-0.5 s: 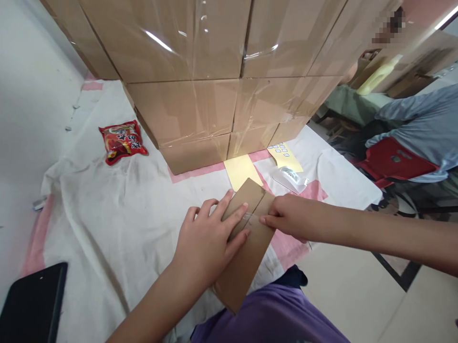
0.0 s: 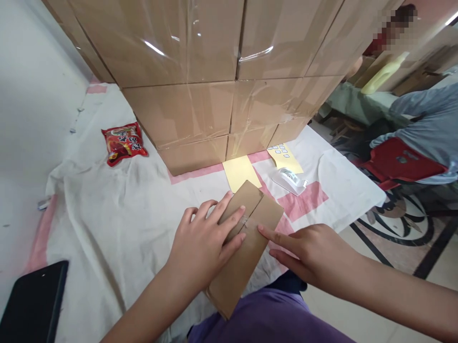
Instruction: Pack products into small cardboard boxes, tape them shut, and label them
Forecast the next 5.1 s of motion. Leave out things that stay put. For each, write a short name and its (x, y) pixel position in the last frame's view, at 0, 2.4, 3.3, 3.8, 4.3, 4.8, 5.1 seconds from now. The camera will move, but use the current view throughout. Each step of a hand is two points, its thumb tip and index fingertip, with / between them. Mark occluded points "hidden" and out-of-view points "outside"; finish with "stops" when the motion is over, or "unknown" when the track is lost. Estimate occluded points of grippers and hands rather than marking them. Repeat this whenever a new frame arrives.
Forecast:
small taped cardboard box: (243, 250) hidden hidden (245, 226) (246, 228) (235, 239) (240, 239)
small blue-edged label: hidden hidden (292, 149) (307, 161) (271, 206) (275, 210) (275, 212)
right hand: (270, 245)/(257, 224) (288, 157)/(286, 155) (293, 152)/(291, 149) (309, 160)/(300, 153) (270, 210)/(264, 199) (275, 212)/(269, 199) (275, 216)/(270, 204)

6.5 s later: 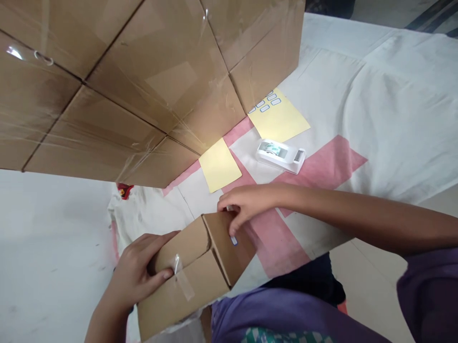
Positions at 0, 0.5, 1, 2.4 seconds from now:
small taped cardboard box: (195, 269) (194, 272) (189, 274) (188, 280)
left hand: (173, 267)/(179, 234) (173, 268)/(178, 236) (149, 265)/(167, 245) (177, 269)/(177, 273)
right hand: (230, 243)/(229, 223) (237, 244)/(229, 227) (238, 249)/(227, 230) (217, 296)/(189, 274)

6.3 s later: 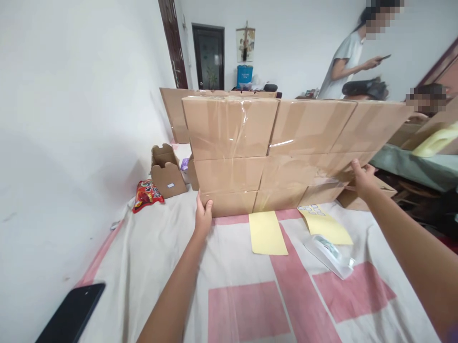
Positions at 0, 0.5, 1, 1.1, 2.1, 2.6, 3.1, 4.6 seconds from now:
red snack packet: (147, 195) (147, 195) (147, 195) (149, 192) (94, 188) (144, 202) (196, 217) (260, 272)
small cardboard box with notched flaps: (167, 173) (167, 173) (167, 173) (167, 173) (130, 173) (244, 309) (275, 331) (286, 326)
left hand: (209, 199)/(201, 188) (210, 194)/(205, 186) (182, 200)/(170, 192) (164, 201)/(140, 194) (88, 186)/(92, 182) unknown
right hand: (351, 161)/(357, 163) (351, 162)/(356, 167) (264, 203)/(266, 194) (210, 221)/(205, 206) (146, 196)/(149, 186) outside outside outside/(332, 296)

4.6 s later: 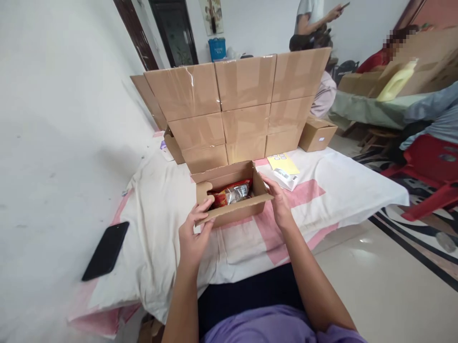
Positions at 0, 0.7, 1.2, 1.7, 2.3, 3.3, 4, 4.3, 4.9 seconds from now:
left hand: (210, 218)/(206, 219) (207, 199)/(222, 184) (222, 198)/(224, 185) (223, 198)/(223, 185) (224, 197)/(221, 185) (224, 198)/(222, 185) stops
right hand: (280, 195)/(260, 179) (273, 179)/(274, 164) (288, 174)/(291, 178) (284, 173)/(289, 170) (295, 177)/(305, 183) (304, 181)/(313, 187) (312, 190)/(318, 192) unknown

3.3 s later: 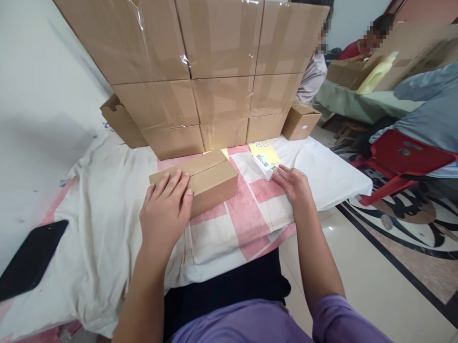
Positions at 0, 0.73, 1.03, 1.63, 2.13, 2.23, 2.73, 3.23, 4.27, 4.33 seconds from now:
small cardboard box with notched flaps: (197, 184) (198, 184) (198, 184) (199, 184) (198, 184) (198, 185) (198, 184) (192, 186) (180, 193) (180, 193)
white tape dispenser: (264, 167) (263, 167) (263, 167) (263, 167) (263, 167) (262, 168) (261, 172) (263, 165) (263, 155) (263, 155)
left hand: (188, 190)/(188, 174) (188, 193)/(188, 176) (187, 194)/(188, 176) (187, 195)/(188, 176) (186, 195)/(186, 176) (186, 195)/(187, 176) (185, 192)/(185, 175) (189, 194)/(186, 165) (274, 174)/(273, 160) (275, 174)/(274, 161)
right hand: (284, 171)/(292, 177) (292, 180)/(297, 183) unknown

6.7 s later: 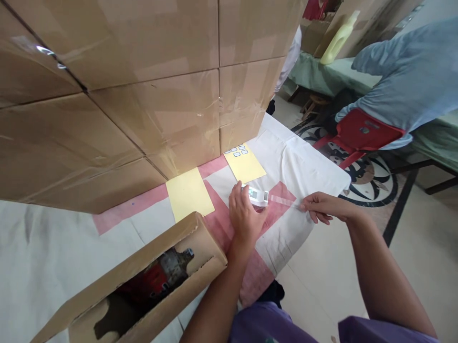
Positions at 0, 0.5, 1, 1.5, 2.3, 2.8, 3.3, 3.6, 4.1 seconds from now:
red snack packet: (159, 276) (159, 276) (159, 276) (159, 276) (159, 276) (153, 258) hidden hidden hidden
small cardboard box with notched flaps: (140, 288) (140, 288) (140, 288) (140, 288) (140, 288) (159, 275) (172, 257) stops
white tape dispenser: (255, 196) (255, 196) (255, 196) (256, 196) (244, 205) stops
strip of clear tape: (283, 201) (288, 202) (273, 199) (276, 197) (242, 342) outside outside outside outside
left hand: (264, 201)/(249, 186) (264, 200)/(249, 185) (266, 202)/(250, 186) (264, 202)/(249, 186) outside (109, 336)/(81, 310) (142, 327)/(129, 295) (141, 323)/(130, 291) (137, 325)/(128, 292)
right hand: (299, 208)/(310, 218) (314, 209)/(328, 215) (268, 199)/(272, 208) (272, 199)/(274, 206) (259, 308)/(254, 223) (183, 337)/outside unknown

